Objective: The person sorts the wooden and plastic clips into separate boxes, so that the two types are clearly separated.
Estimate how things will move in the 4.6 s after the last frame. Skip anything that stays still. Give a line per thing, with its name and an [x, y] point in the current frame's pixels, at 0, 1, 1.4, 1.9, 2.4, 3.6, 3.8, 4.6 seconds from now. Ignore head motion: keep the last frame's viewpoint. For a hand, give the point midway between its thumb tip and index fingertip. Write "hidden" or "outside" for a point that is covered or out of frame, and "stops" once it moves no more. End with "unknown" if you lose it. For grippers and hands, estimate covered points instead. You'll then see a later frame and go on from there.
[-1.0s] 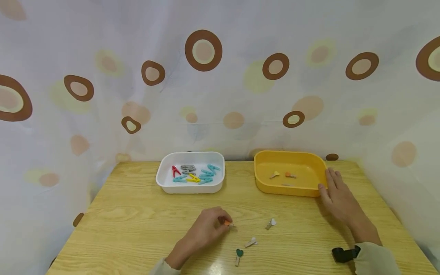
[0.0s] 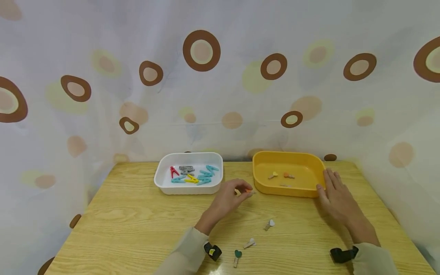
wooden clip with orange heart: [250, 192] [262, 176] [267, 168] [272, 164] [273, 161] hidden hidden hidden
left hand: [256, 189] [267, 175] [272, 166] [275, 162] [277, 160] [275, 162] [274, 161] [269, 174]

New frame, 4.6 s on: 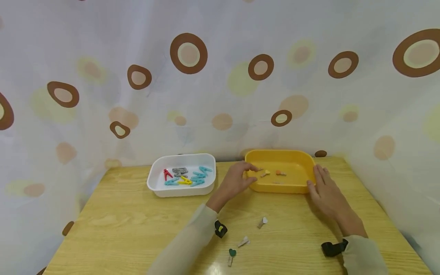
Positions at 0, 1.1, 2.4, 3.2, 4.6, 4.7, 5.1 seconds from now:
wooden clip with white heart: [263, 222] [263, 222] [265, 222] [261, 216] [274, 171] [275, 170] [278, 171]
left hand: [260, 173] [262, 208] [266, 221] [261, 213] [274, 171] [275, 171] [278, 171]

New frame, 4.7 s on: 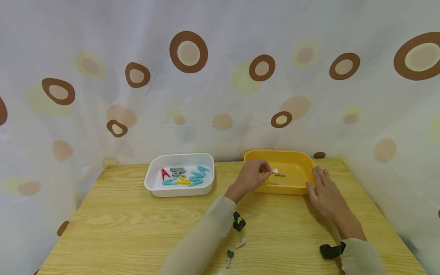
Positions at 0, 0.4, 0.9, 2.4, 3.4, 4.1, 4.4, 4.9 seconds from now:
wooden clip with white heart: [242, 244] [242, 244] [242, 244] [242, 244] [243, 243] [241, 236] [241, 231] [243, 219]
left hand: [274, 172] [277, 172] [276, 172] [259, 198] [246, 240] [244, 231] [244, 226] [246, 211]

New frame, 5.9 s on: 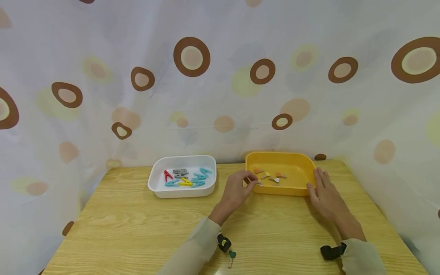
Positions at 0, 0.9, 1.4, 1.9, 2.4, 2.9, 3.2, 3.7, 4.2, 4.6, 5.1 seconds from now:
wooden clip with white heart: [258, 183] [265, 175] [271, 167] [275, 162] [274, 162] [274, 171] stops
left hand: [261, 179] [267, 172] [274, 166] [277, 162] [279, 161] [275, 163] [273, 168] [262, 184] [252, 204] [243, 225] [238, 252]

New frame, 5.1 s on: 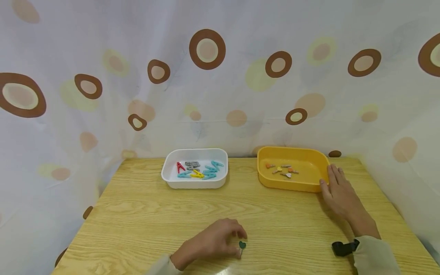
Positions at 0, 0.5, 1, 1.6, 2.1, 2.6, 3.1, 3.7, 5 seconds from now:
wooden clip with green heart: [242, 248] [243, 243] [250, 219] [269, 194] [285, 177] [295, 170] [303, 171] [309, 170] [307, 175]
left hand: [248, 243] [249, 241] [256, 217] [275, 194] [290, 177] [300, 171] [307, 172] [312, 170] [284, 166]

